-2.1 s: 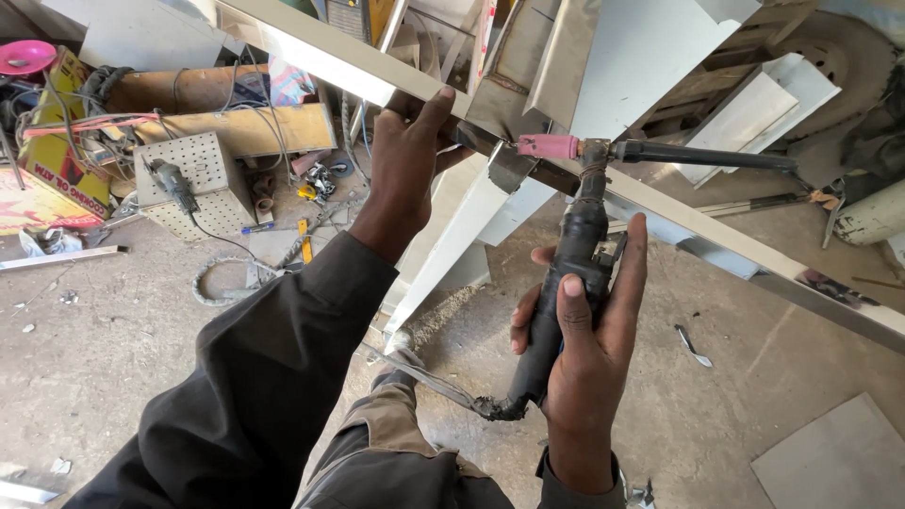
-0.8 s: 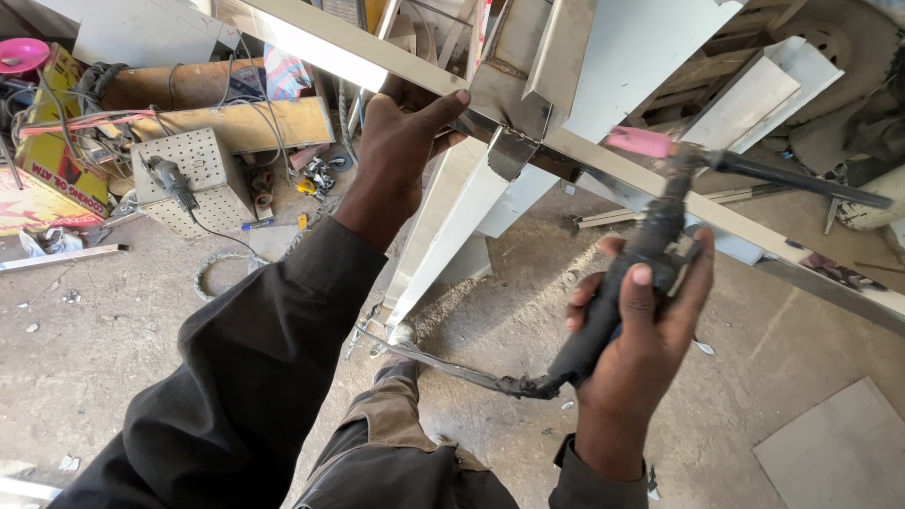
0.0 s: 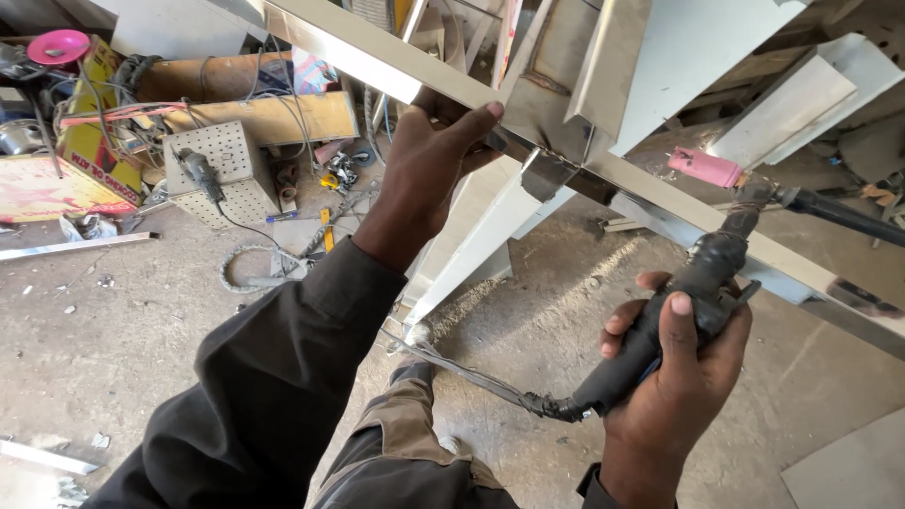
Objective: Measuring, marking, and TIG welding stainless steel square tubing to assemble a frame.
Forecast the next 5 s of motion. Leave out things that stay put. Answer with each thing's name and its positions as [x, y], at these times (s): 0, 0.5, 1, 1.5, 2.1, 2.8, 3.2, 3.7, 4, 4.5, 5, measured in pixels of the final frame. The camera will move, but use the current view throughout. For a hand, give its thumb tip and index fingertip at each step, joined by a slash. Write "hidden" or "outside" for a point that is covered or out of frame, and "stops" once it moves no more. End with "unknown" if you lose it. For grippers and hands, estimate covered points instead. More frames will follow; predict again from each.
TIG welding torch with pink nozzle: [707, 276] [665, 256] [703, 265] [751, 284] [777, 284] [772, 278] [767, 278] [767, 276] [756, 271] [710, 252] [679, 240]
left hand: [501, 108]/[483, 100] [473, 97]/[468, 100] [468, 90]/[466, 101] [471, 90]/[469, 105] [509, 107]/[480, 109] [508, 105]/[482, 110] [509, 106]/[483, 109] [511, 102]/[493, 111] [504, 105]/[485, 113] [485, 89]/[460, 105] [460, 78]/[449, 96]
right hand: [675, 297]/[691, 283] [638, 283]/[651, 274] [669, 296]/[686, 279] [718, 314]/[728, 300] [747, 307]/[751, 296] [743, 299]/[745, 291] [738, 299]/[738, 295] [737, 300]/[738, 299] [725, 297]/[730, 295] [676, 282]/[688, 273] [643, 267]/[658, 265]

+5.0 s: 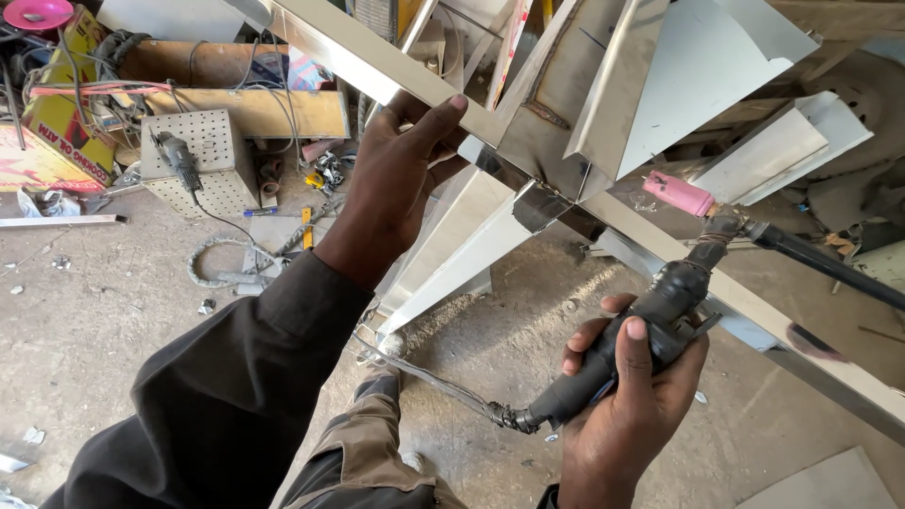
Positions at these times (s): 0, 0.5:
TIG welding torch with pink nozzle: [673, 297] [642, 301]
left hand: [460, 103]/[446, 119] [446, 93]/[417, 123]
right hand: [635, 322]/[649, 319] [572, 307]/[625, 282]

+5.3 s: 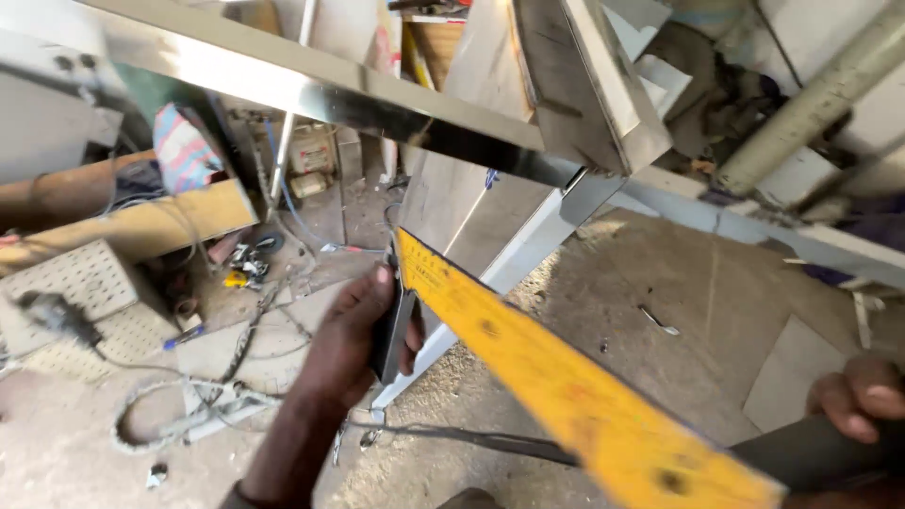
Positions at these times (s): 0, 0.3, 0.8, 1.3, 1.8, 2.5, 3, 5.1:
TIG welding torch with pink nozzle: [813, 455] outside [824, 223] [827, 221] [804, 212] [848, 271] outside hidden
yellow try square with black handle: [544, 375] [265, 261] [318, 293] [258, 132] [288, 201] [291, 247] [590, 35] [633, 278]
left hand: [383, 273]/[405, 324] [379, 291]/[481, 301] [517, 289]/[481, 253] [467, 226]/[451, 249] [403, 206]/[421, 192] [486, 248]/[484, 272] [602, 230]/[629, 164] [566, 245]/[563, 241]
right hand: outside [844, 270]/[867, 236] [763, 237]/[785, 206] [750, 241]/[784, 216] [720, 237]/[759, 211] [825, 280]/[790, 258] [883, 284]/[857, 265] unknown

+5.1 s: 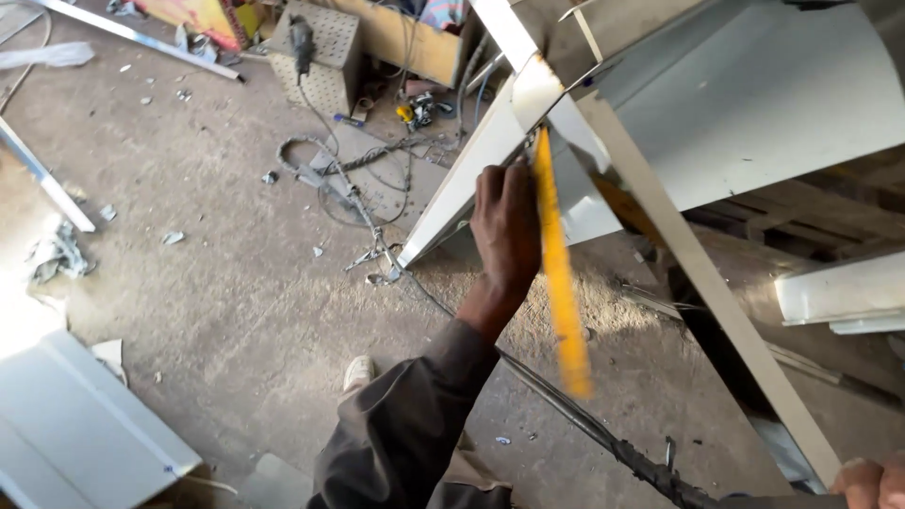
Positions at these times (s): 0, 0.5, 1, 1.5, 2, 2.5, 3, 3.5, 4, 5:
TIG welding torch with pink nozzle: hidden hidden outside outside [702, 435] [712, 446] [721, 441] [749, 435] [733, 419] [769, 441]
yellow try square with black handle: [559, 262] [604, 223] [595, 237] [584, 230] [590, 227] [598, 230] [598, 235] [595, 230] [596, 234] [600, 235]
left hand: [531, 182]/[528, 172] [541, 171]/[525, 165] [530, 172]/[517, 162] [524, 176]/[514, 164] [526, 175]/[514, 166] [521, 167]/[517, 177] [523, 173]/[519, 174] [523, 171]/[520, 175] [525, 170]/[519, 174] [528, 178]/[485, 116]

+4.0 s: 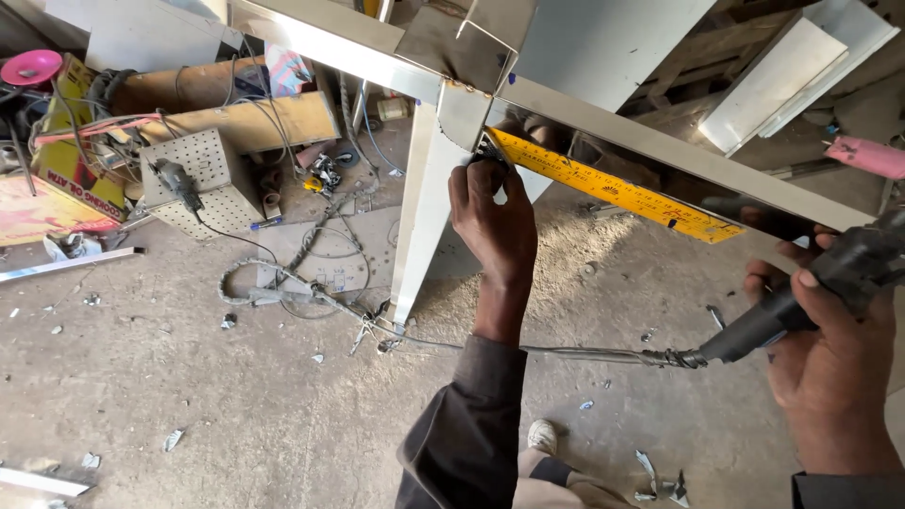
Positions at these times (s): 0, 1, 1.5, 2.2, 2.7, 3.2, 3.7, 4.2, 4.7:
TIG welding torch with pink nozzle: [841, 269] [885, 268] [864, 260] [856, 264] [845, 259] [843, 261] [843, 271] [872, 265] [861, 266]
left hand: [500, 172]/[502, 180] [503, 177]/[439, 149] [506, 174]/[441, 147] [506, 173]/[428, 150] stops
right hand: [794, 276]/[823, 244] [833, 268]/[888, 230] [813, 263]/[870, 218] [817, 265]/[868, 222] [796, 260]/[852, 218] [789, 270]/[848, 221] [792, 275]/[841, 230] [813, 269]/[868, 220] [802, 274]/[857, 225]

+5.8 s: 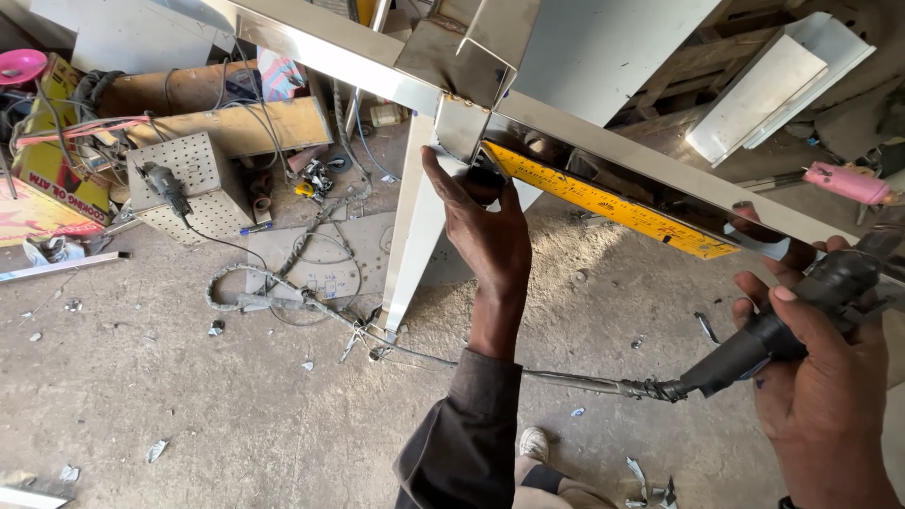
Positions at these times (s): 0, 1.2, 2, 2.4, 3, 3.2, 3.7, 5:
yellow try square with black handle: [601, 202] [599, 203] [594, 197] [597, 203] [597, 206] [598, 207] [602, 206] [422, 340]
left hand: [501, 185]/[418, 159] [496, 194]/[422, 163] [494, 190]/[416, 157] [495, 189]/[419, 157] [494, 195]/[419, 157] [498, 194]/[420, 156] [500, 192]/[420, 155] [540, 235]/[540, 214]

